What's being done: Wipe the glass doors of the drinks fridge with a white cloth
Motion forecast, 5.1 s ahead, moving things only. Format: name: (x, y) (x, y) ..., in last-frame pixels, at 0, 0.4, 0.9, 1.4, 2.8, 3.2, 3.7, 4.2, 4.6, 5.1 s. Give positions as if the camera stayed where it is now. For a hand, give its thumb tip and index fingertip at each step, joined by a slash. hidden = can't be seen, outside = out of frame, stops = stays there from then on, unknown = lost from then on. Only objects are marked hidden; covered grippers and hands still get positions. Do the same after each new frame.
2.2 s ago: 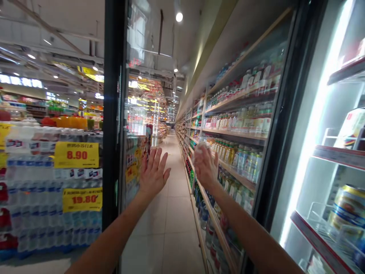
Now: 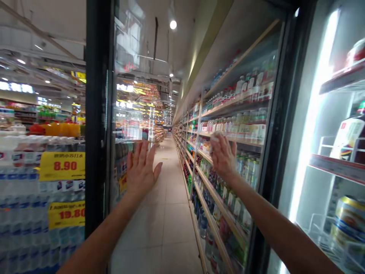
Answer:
white cloth: (218, 142) (201, 139) (220, 123) (200, 126) (180, 142) (183, 139) (172, 112) (161, 86) (146, 83) (173, 154)
left hand: (160, 163)/(154, 145) (160, 163)/(154, 146) (155, 161)/(150, 142) (150, 141)/(144, 119) (163, 163)/(168, 146) (176, 147)/(180, 128) (174, 124)/(181, 109) (179, 108)/(182, 92) (165, 108)/(163, 93) (162, 161)/(172, 151)
right hand: (216, 151)/(214, 137) (200, 151)/(195, 138) (205, 135)/(211, 121) (192, 139)/(194, 121) (176, 162)/(180, 145) (211, 154)/(221, 139) (209, 149)/(217, 134) (207, 152)/(215, 137) stops

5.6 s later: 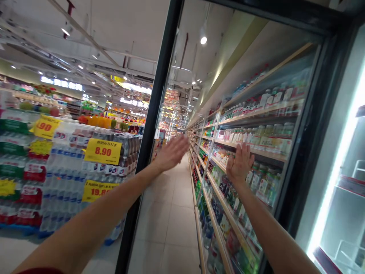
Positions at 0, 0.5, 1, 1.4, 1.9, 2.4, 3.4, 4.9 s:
white cloth: hidden hidden hidden hidden (216, 152) (205, 150) (183, 147) hidden
left hand: (183, 157)/(191, 148) (195, 166)/(203, 158) (196, 185)/(206, 181) (200, 170)/(210, 163) (213, 171)/(221, 162) (229, 176)/(240, 171) (181, 164)/(189, 154) (219, 195)/(229, 190)
right hand: (231, 156)/(238, 143) (231, 156)/(240, 143) (230, 156)/(238, 144) (231, 156)/(239, 144) (243, 162)/(249, 149) unknown

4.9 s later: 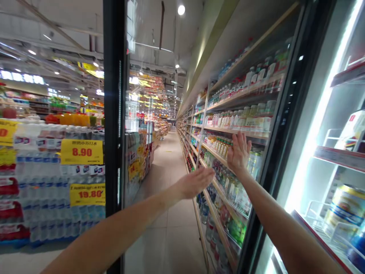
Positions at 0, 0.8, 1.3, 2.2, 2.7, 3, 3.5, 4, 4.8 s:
left hand: (203, 182)/(213, 176) (212, 154)/(223, 149) (203, 129)/(210, 117) (176, 130)/(185, 120) (185, 119)/(190, 105) (199, 126)/(208, 116) (204, 127)/(213, 115) (214, 140)/(225, 136) (176, 129)/(183, 117)

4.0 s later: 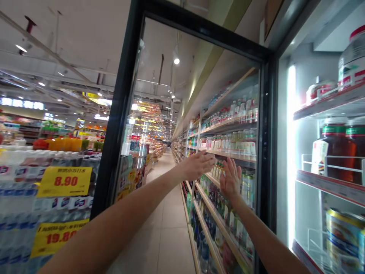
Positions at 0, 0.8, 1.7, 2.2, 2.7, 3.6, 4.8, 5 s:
white cloth: hidden hidden hidden hidden hidden hidden (186, 158) (178, 163)
left hand: (205, 166)/(215, 162) (170, 157)/(177, 146) (163, 184)/(175, 176) (173, 167)/(178, 154) (189, 184)/(201, 176) (174, 167)/(182, 155) (186, 167)/(191, 153) (176, 177)/(178, 155)
right hand: (222, 173)/(224, 160) (221, 174)/(223, 161) (220, 174)/(223, 161) (221, 174)/(224, 161) (221, 174)/(224, 161) (221, 174)/(224, 161) (203, 175)/(202, 160) (179, 172)/(179, 157)

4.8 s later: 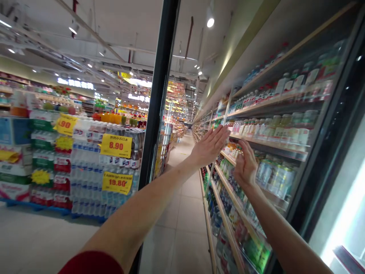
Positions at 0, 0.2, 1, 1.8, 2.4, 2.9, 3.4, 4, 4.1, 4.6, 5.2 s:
white cloth: (224, 135) (216, 139) (248, 140) (229, 158) (282, 177) (255, 174) (228, 176) (280, 182) (248, 183) (269, 196) (260, 190)
left hand: (224, 145)/(230, 130) (213, 152)/(217, 131) (206, 158)/(209, 141) (206, 161)/(208, 145) (201, 173)/(205, 160) (199, 178)/(201, 163) (199, 176)/(202, 163) (203, 186)/(204, 171) (205, 189)/(206, 174) stops
right hand: (242, 155)/(243, 140) (217, 148)/(217, 133) (246, 151)/(246, 137) (234, 169)/(233, 158) (263, 181)/(272, 171) (241, 183)/(249, 171) (232, 186)/(229, 174) (264, 189)/(272, 178) (245, 192)/(245, 179) (262, 204)/(263, 192) (249, 195)/(255, 183)

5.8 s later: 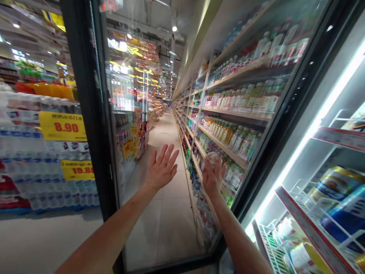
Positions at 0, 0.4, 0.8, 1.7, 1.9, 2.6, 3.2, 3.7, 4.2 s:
white cloth: (213, 162) (225, 163) (226, 161) (220, 152) (202, 149) (197, 146) (249, 149) (250, 141) (238, 140)
left hand: (175, 164)/(179, 151) (175, 162)/(178, 149) (173, 162)/(177, 149) (155, 161)/(155, 147) (152, 162)/(151, 148) (152, 159)/(151, 145) stops
right hand: (206, 171)/(206, 160) (216, 172)/(215, 161) (212, 168)/(217, 157) (203, 163)/(207, 151) (197, 159)/(196, 147) (196, 155)/(192, 145) (240, 152)/(247, 142) (238, 148)/(244, 138) (229, 148)/(231, 137)

